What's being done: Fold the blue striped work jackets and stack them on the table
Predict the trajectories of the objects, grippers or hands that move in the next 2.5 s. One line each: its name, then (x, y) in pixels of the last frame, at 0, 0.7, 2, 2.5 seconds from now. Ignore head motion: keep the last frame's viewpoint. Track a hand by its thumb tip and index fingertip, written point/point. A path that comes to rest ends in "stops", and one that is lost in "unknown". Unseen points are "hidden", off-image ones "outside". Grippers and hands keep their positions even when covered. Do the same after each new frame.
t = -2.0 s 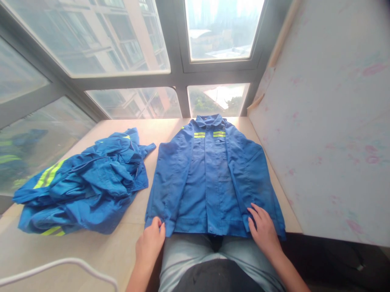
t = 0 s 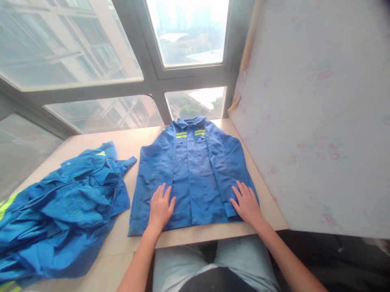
blue striped work jacket: (191, 174) (190, 178) (192, 183) (193, 183)
left hand: (175, 197)/(172, 188) (220, 222)/(223, 208) (245, 223)/(242, 214) (225, 178)/(229, 174)
right hand: (232, 198)/(231, 187) (254, 202)/(256, 193) (243, 153)/(242, 153) (232, 146)/(231, 143)

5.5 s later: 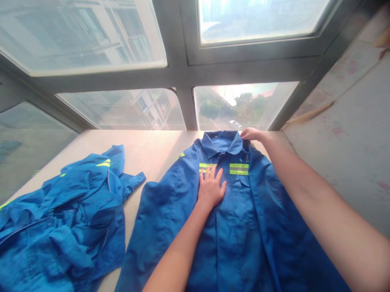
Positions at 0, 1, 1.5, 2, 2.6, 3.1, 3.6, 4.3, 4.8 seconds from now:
blue striped work jacket: (222, 223) (224, 226) (224, 225) (222, 231) (223, 247) (217, 258) (218, 259) (205, 271) (200, 267)
left hand: (226, 182)/(223, 170) (224, 183)/(221, 171) (222, 183)/(222, 170) (221, 179)/(220, 167) (231, 185)/(232, 174) outside outside outside outside

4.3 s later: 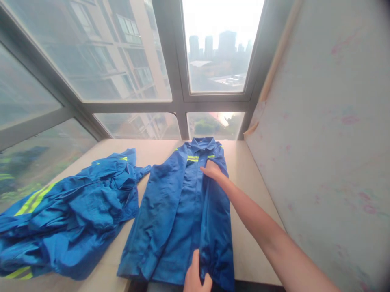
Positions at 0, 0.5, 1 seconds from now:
left hand: (209, 277)/(205, 252) (200, 261)/(201, 256) (192, 270)/(195, 262)

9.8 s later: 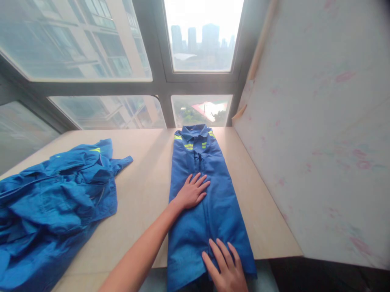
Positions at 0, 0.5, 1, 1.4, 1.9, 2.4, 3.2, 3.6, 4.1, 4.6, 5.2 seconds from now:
blue striped work jacket: (204, 203) (206, 213) (206, 191) (202, 191) (202, 189) (203, 188) (204, 206) (204, 208) (204, 207) (205, 209) (198, 170)
left hand: (207, 194)/(212, 183) (212, 212)/(216, 198) (173, 186)/(184, 187) (179, 195)/(179, 190) (181, 193)/(172, 182) (192, 186)/(193, 174) (183, 175)/(185, 167) (181, 176)/(182, 167) (163, 204)/(180, 197) (165, 209)/(182, 199) (173, 171)/(175, 176)
right hand: (214, 266)/(201, 254) (223, 288)/(216, 284) (219, 149)/(217, 152) (232, 170)/(232, 170) (235, 189)/(237, 179) (219, 183)/(217, 173) (215, 171)/(211, 163) (213, 173)/(214, 166) (244, 204)/(229, 197) (237, 200)/(226, 194) (225, 164)/(223, 169)

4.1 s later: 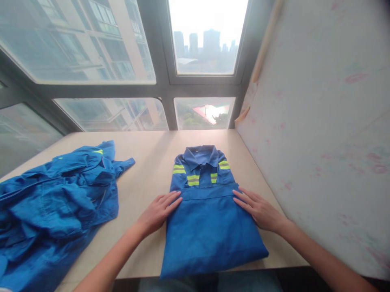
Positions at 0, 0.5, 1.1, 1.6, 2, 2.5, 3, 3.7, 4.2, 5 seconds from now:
blue striped work jacket: (207, 213) (208, 215) (201, 173) (205, 172) (205, 172) (213, 163) (223, 140) (225, 143) stops
blue striped work jacket: (55, 207) (55, 207) (55, 207) (55, 207) (55, 207) (55, 207) (55, 207) (55, 207) (49, 213) (63, 193)
left hand: (165, 209)/(183, 201) (167, 214)/(184, 204) (176, 174)/(177, 179) (181, 176)/(179, 178) (178, 183)/(181, 175) (173, 188)/(172, 181) (172, 191)/(172, 182) (175, 192)/(173, 183) (83, 208)/(62, 199) (91, 198)/(107, 182)
right hand: (249, 210)/(233, 201) (242, 205)/(230, 199) (229, 168)/(226, 173) (231, 167)/(233, 169) (201, 181)/(202, 171) (211, 170)/(212, 162) (219, 143)/(220, 139) (222, 186)/(221, 178) (225, 191)/(222, 183) (224, 191)/(221, 183)

